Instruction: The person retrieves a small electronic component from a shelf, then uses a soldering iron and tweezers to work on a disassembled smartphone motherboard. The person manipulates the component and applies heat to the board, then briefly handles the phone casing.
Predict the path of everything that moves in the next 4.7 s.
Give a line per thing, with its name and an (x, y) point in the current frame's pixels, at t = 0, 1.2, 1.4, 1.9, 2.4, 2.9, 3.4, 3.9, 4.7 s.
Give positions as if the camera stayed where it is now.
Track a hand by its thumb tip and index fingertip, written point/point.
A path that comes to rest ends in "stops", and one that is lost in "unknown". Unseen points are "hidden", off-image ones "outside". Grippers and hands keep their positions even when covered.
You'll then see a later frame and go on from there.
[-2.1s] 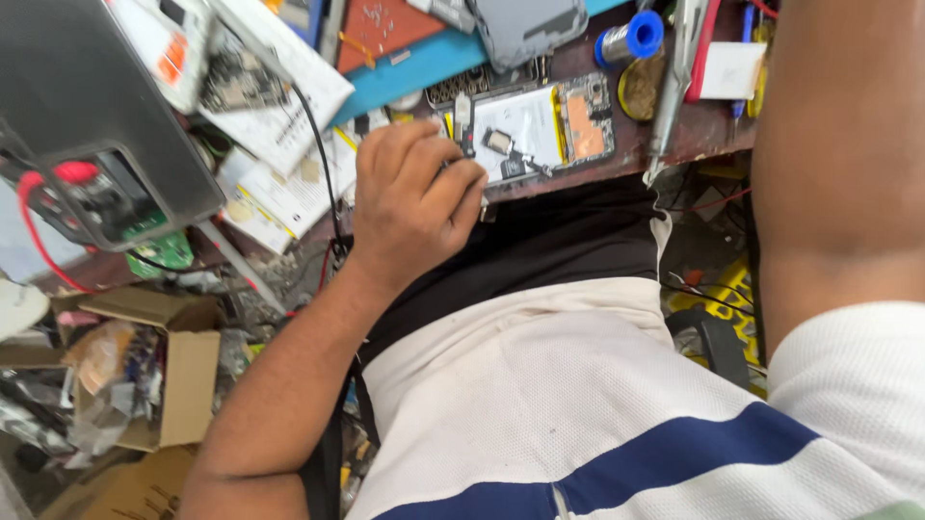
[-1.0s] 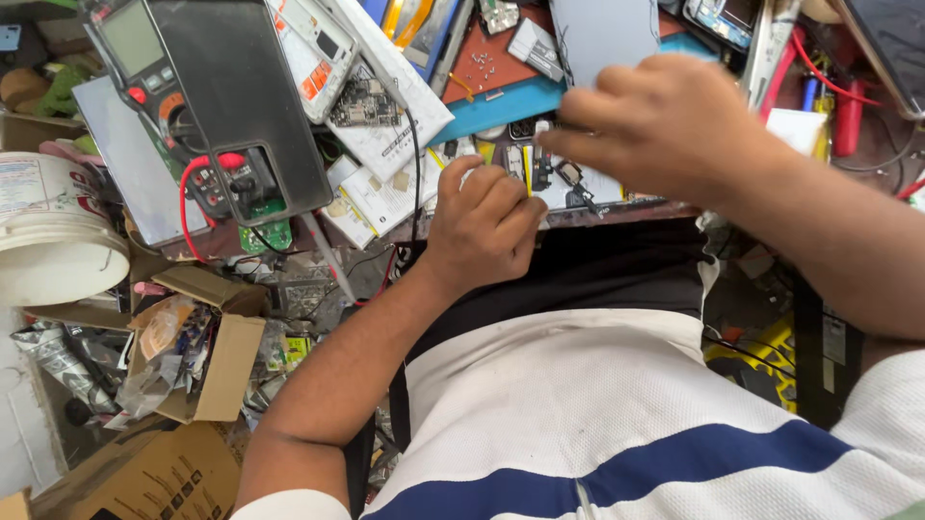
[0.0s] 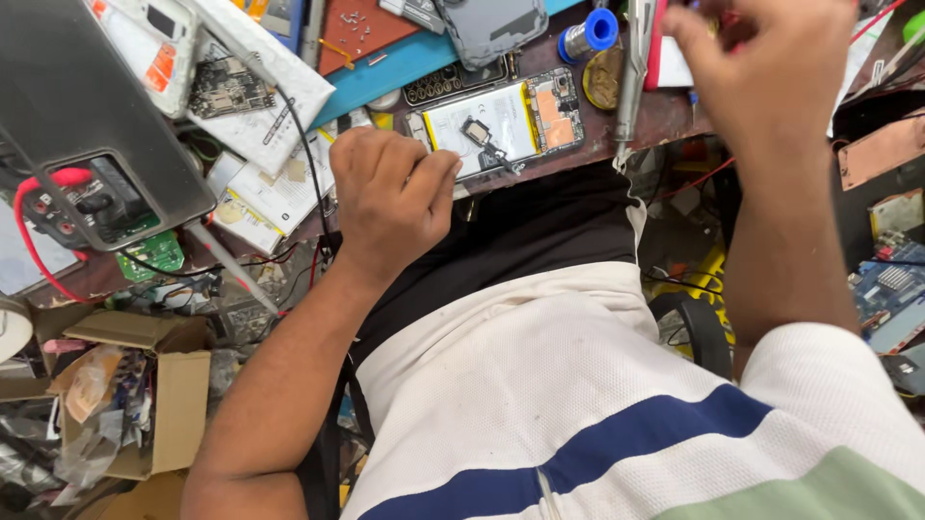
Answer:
curved metal tweezers: (637, 26) (772, 79) (763, 110) (661, 90) hidden hidden hidden (601, 186) (583, 172)
left hand: (456, 163)/(446, 161) (441, 166)/(438, 164) (444, 167)/(440, 166) (444, 171)/(443, 169) (443, 172)/(443, 168) (442, 173)/(442, 169) (444, 171)/(445, 168) (440, 181)/(454, 172) (445, 179)/(461, 175)

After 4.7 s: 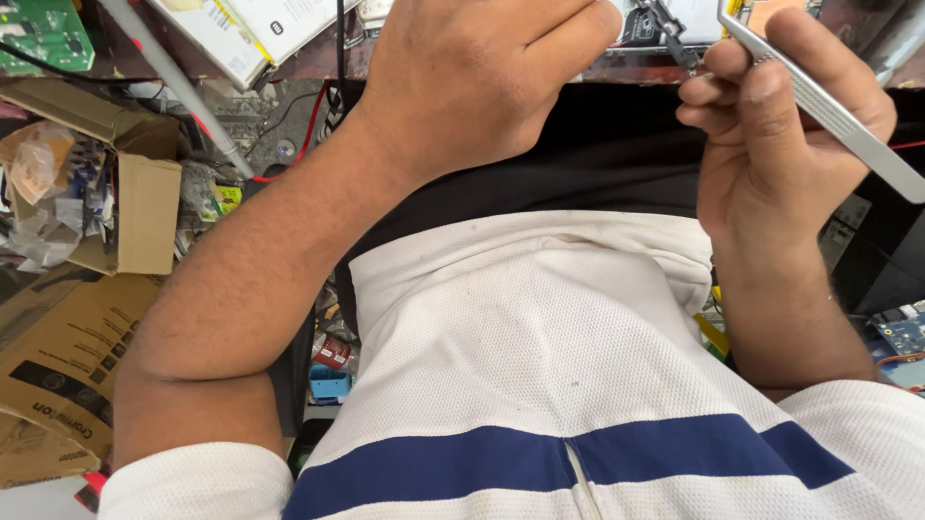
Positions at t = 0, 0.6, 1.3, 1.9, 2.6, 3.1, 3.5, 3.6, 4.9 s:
black speaker module with silver face: (669, 32) (639, 63) (693, 47) (731, 184) (723, 186) (719, 187) (720, 187) (718, 185) (714, 177)
curved metal tweezers: (827, 111) (757, 149) (777, 129) (883, 274) (865, 247) (862, 248) (861, 260) (862, 263) (858, 254)
left hand: (544, 38)/(574, 40) (580, 85)/(589, 39) (632, 96)/(637, 34) (636, 198)/(646, 162) (640, 208)/(641, 193) stops
right hand: (767, 81)/(767, 39) (719, 123)/(735, 89) (745, 84)/(761, 88) (853, 278)/(914, 270) (826, 244)/(862, 247) (818, 247)/(856, 247) (821, 258)/(859, 254) (818, 261)/(853, 258) (807, 240)/(859, 240)

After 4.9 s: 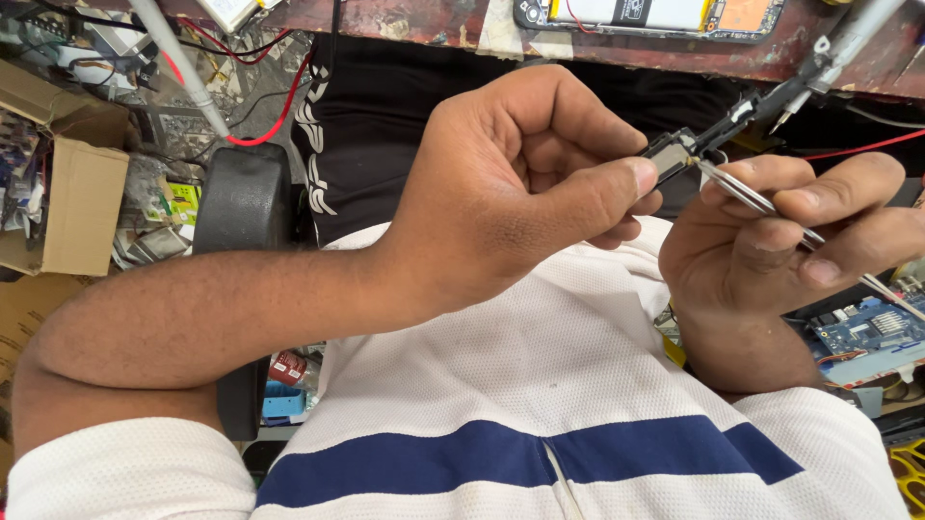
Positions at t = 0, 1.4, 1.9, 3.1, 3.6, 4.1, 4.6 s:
black speaker module with silver face: (702, 140) (712, 124) (705, 122) outside outside stops
curved metal tweezers: (812, 238) (798, 239) (806, 218) outside outside outside outside
left hand: (631, 176)/(624, 168) (639, 169)/(635, 152) (641, 170)/(634, 156) outside (538, 35)/(538, 6) (538, 29)/(545, 24) (592, 10)/outside
right hand: (769, 226)/(812, 227) (751, 230)/(799, 232) (773, 210)/(816, 212) outside outside (698, 47)/(721, 31) (604, 34)/(630, 8)

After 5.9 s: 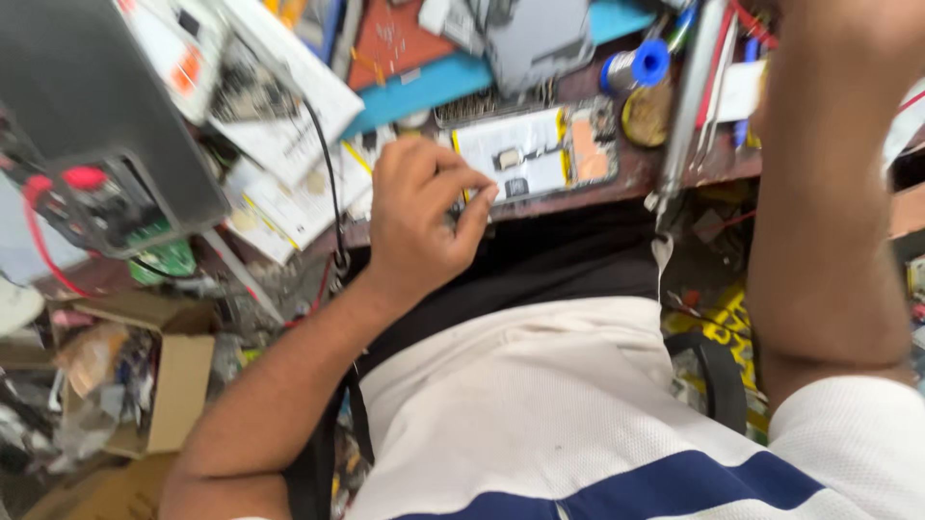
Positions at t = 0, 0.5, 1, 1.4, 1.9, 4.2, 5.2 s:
black speaker module with silver face: (523, 156) (523, 156) (523, 156) (523, 156) (523, 156) (523, 156) (512, 171)
black-handled soldering iron: hidden hidden outside (807, 115) (795, 126) hidden (588, 197)
left hand: (491, 191)/(483, 187) (494, 189)/(488, 183) (497, 195)/(479, 170) (600, 73)/(642, 6) (625, 78)/(614, 65) (458, 204)/(430, 191) (494, 198)/(487, 197)

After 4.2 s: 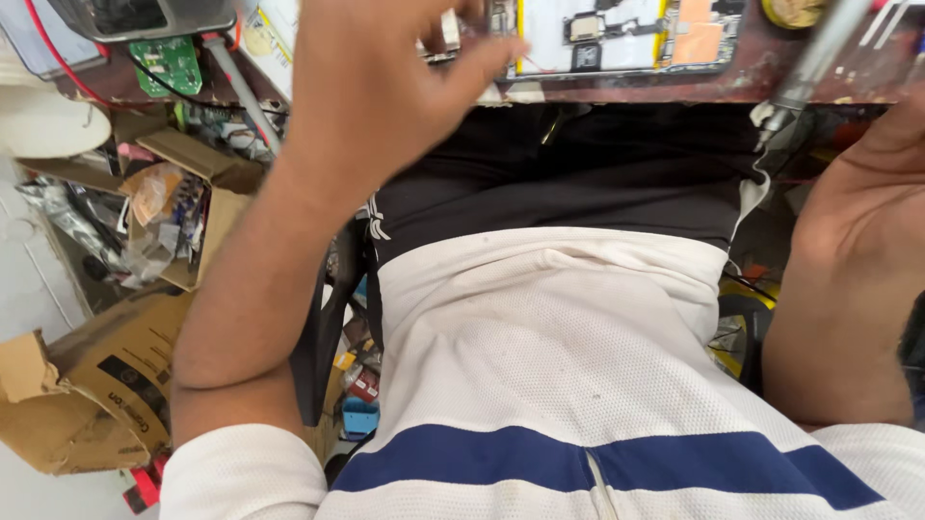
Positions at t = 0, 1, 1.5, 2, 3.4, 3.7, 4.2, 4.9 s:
black speaker module with silver face: (607, 27) (593, 42) (617, 55) (619, 57) hidden (614, 59) (601, 59) (595, 60)
black-handled soldering iron: hidden (676, 94) (699, 128) (686, 146) (708, 148) (682, 141) (675, 135) (659, 141)
left hand: (508, 68)/(476, 42) (555, 73)/(547, 68) (557, 73)/(569, 56) (551, 76)/(566, 58) (551, 77)/(571, 55) (551, 79)/(568, 63) (546, 70)/(567, 54) (547, 72)/(563, 57)
right hand: (921, 112)/(867, 97) (610, 66)/(649, 85) (670, 112)/(700, 88) (661, 138)/(690, 125) (673, 158)/(712, 135) (657, 146)/(689, 126) (644, 136)/(681, 117) (632, 130)/(664, 122)

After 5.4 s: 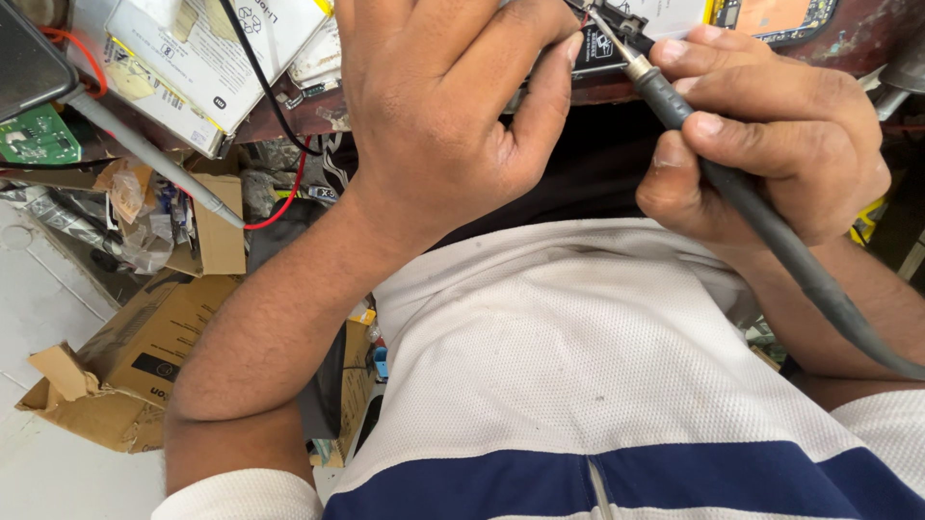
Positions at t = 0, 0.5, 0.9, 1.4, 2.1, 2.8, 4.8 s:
black-handled soldering iron: (697, 137) (697, 130) (711, 123) (722, 126) (739, 122) (715, 105) (757, 97)
left hand: (539, 48)/(567, 31) (539, 48)/(568, 31) (540, 48)/(571, 28) (545, 45)/(584, 18) stops
right hand: (658, 117)/(704, 112) (662, 125)/(708, 110) (680, 121)/(725, 104) (686, 123)/(737, 103) (705, 121)/(752, 103) (659, 109)/(687, 90) (708, 84)/(745, 53)

